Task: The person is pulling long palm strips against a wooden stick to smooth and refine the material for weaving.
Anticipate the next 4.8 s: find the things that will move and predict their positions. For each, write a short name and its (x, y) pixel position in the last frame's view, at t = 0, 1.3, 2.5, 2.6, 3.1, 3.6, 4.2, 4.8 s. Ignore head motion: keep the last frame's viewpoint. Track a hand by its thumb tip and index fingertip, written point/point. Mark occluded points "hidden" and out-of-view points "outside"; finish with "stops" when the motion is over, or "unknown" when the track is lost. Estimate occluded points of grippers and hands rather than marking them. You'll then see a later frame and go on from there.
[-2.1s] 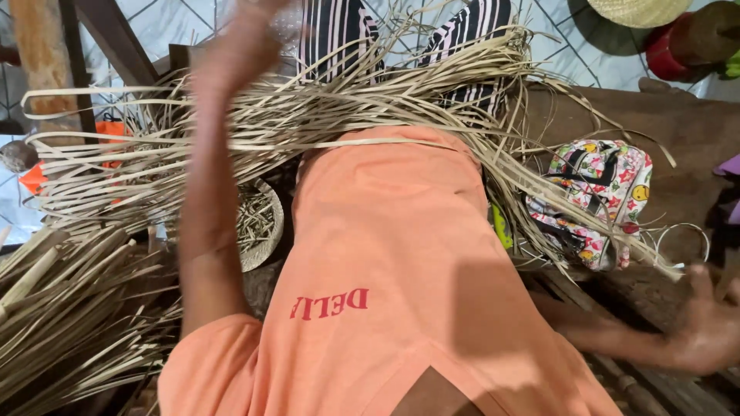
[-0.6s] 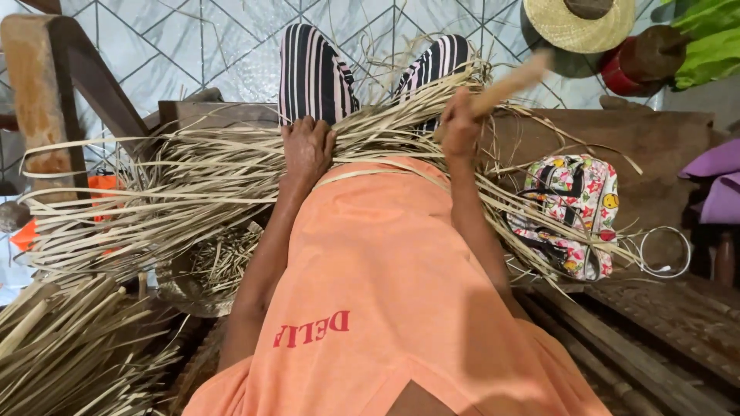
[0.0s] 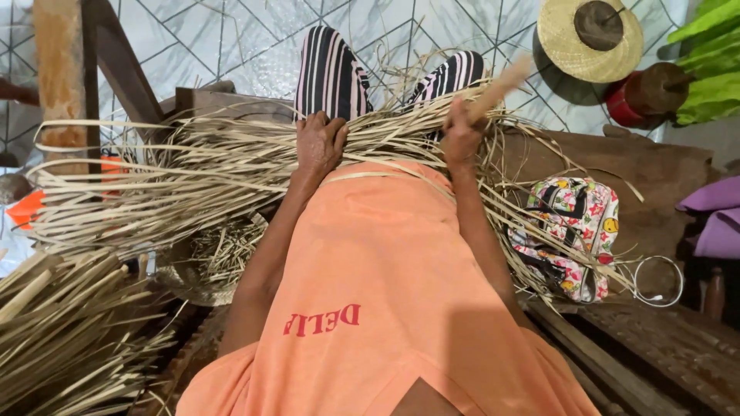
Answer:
flat wooden stick: (486, 102) (481, 94) (453, 95) (450, 95) (441, 96) (439, 96) (439, 99) (492, 83)
loose bundle of long palm strips: (335, 141) (333, 142) (342, 146) (345, 144) (360, 136) (370, 144) (374, 146) (361, 146)
left hand: (348, 127)/(343, 129) (370, 97)/(352, 96) (379, 119)/(365, 115) (381, 121)/(365, 117) (391, 110)/(374, 109) (422, 145)/(405, 134) (404, 160)/(401, 142) (391, 145)/(394, 118)
right hand: (458, 96)/(451, 128) (455, 102)/(445, 109) (438, 107)/(435, 129) (440, 106)/(436, 128) (435, 108)/(433, 129) (433, 108)/(432, 128) (435, 109)/(433, 129) (488, 116)/(500, 98)

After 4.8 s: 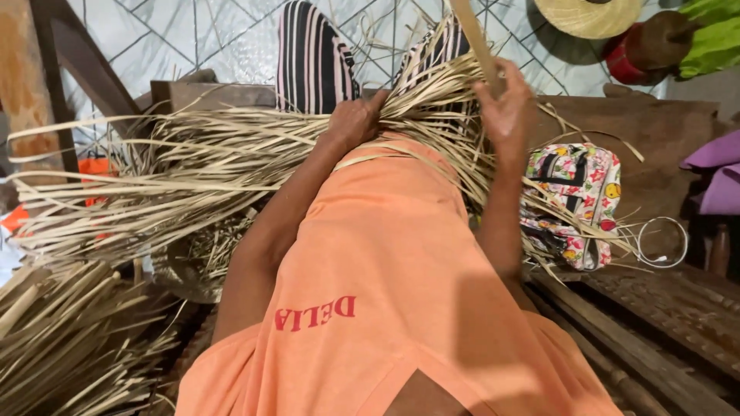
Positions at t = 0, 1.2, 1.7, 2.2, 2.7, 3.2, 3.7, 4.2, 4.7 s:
flat wooden stick: (480, 49) (438, 43) (550, 50) (570, 134) (510, 63) (389, 67) (500, 69) (548, 78) (518, 100)
left hand: (379, 123)/(380, 95) (377, 127)/(385, 104) (373, 123)/(376, 97) (372, 127)/(369, 108) (374, 130)/(382, 104) (372, 127)/(389, 97) (367, 124)/(376, 104) (371, 126)/(375, 98) (376, 127)/(372, 104)
right hand: (477, 85)/(489, 64) (457, 74)/(449, 46) (536, 53)/(568, 26) (562, 144)/(579, 133) (490, 84)/(491, 89) (418, 79)/(418, 92) (492, 82)/(491, 81) (530, 72)/(531, 73) (501, 106)/(499, 104)

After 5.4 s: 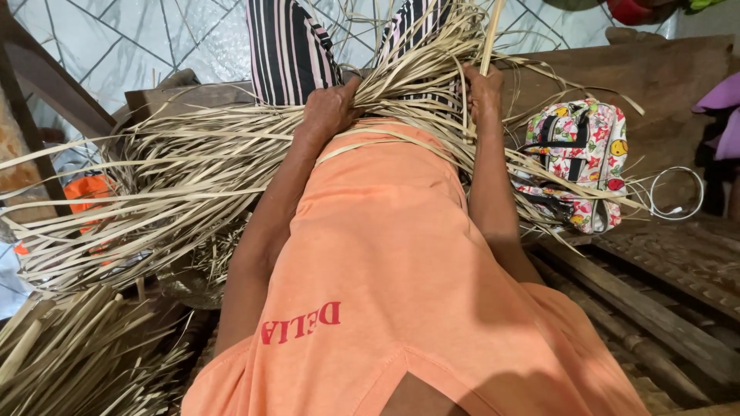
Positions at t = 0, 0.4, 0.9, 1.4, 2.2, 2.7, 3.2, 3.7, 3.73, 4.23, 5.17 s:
flat wooden stick: (486, 58) (484, 60) (520, 53) (494, 44) (485, 47) (495, 52) (536, 35) (558, 29) (558, 27) (567, 23) (597, 35)
single palm strip: hidden hidden hidden hidden hidden hidden (502, 31) (508, 22) (508, 20) (495, 23) (480, 21)
left hand: (360, 111)/(351, 86) (360, 111)/(351, 88) (361, 110)/(351, 86) (359, 110)/(353, 89) (360, 111)/(353, 90) (357, 112)/(351, 93) (359, 112)/(353, 89) (361, 112)/(351, 91) (362, 112)/(351, 91) (363, 117)/(357, 63) (353, 82)/(390, 46)
right hand: (466, 67)/(472, 70) (465, 68)/(475, 68) (504, 55)/(502, 56) (480, 30)/(479, 26) (468, 41)/(471, 41) (483, 37)/(492, 33) (549, 6)/(549, 0) outside outside outside (677, 2)/outside

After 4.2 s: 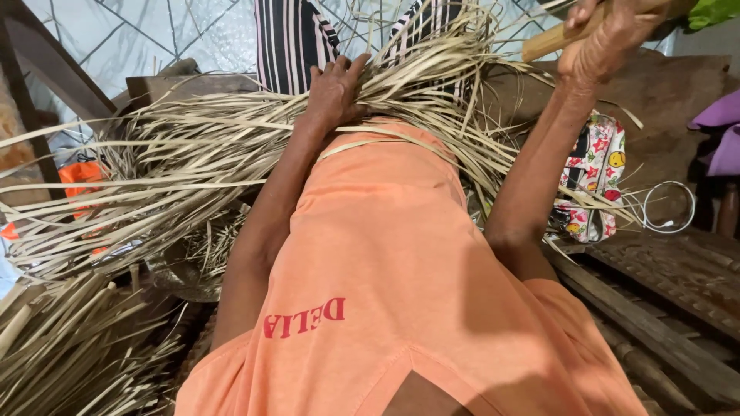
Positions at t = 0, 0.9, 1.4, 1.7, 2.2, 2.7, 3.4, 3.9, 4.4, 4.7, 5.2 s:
flat wooden stick: (580, 29) (617, 42) (615, 43) (630, 35) (616, 42) (439, 10) (470, 12) (460, 8) (451, 29) (456, 23) outside
loose bundle of long palm strips: (330, 110) (323, 115) (320, 115) (321, 114) (310, 115) (311, 112) (312, 112) (316, 110) (314, 111) (320, 109) (326, 103)
single palm strip: (509, 25) (500, 20) (510, 21) (499, 26) (403, 17) hidden hidden hidden hidden hidden hidden
left hand: (368, 113)/(366, 57) (363, 76)/(404, 41) (397, 61)/(403, 54) (380, 59)/(372, 66) (342, 35)/(357, 40) (352, 71)/(352, 67) (352, 84)/(355, 80) (353, 89)/(356, 85) (351, 89)/(350, 81) (354, 86)/(355, 65) (358, 87)/(359, 69)
right hand: outside (700, 12)/outside (709, 16)/outside (723, 3)/outside (587, 24)/(594, 7) (428, 12)/(421, 1) outside (438, 8)/(445, 10) outside outside outside

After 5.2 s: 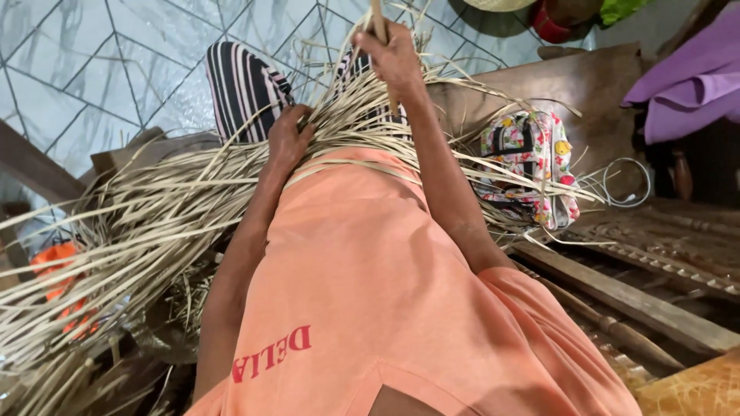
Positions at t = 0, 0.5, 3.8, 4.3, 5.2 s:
flat wooden stick: (383, 40) (386, 45) hidden hidden (282, 102)
single palm strip: (345, 52) (335, 69) hidden (572, 16) (468, 50)

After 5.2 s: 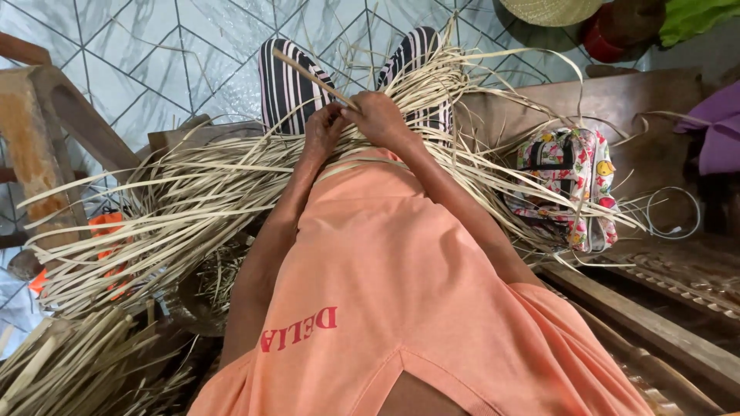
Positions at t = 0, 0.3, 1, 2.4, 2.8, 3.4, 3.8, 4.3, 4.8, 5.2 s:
flat wooden stick: (330, 90) (335, 88) (399, 75) hidden hidden hidden (420, 78) (364, 92) (381, 97) (436, 90)
loose bundle of long palm strips: (324, 141) (323, 142) (321, 141) (320, 139) (319, 141) (316, 141) (305, 147) (305, 147) (307, 148) (301, 151)
single palm strip: (520, 52) (521, 56) (506, 84) hidden hidden hidden hidden hidden hidden hidden
left hand: (346, 110)/(348, 117) (349, 112)/(348, 118) (349, 117)/(350, 119) (347, 109)/(347, 117) (342, 111)/(343, 120) (343, 118)/(341, 123) (328, 112)/(332, 118) (338, 113)/(339, 119) stops
right hand: (347, 114)/(355, 115) (350, 108)/(357, 117) (381, 76)/(375, 67) unknown

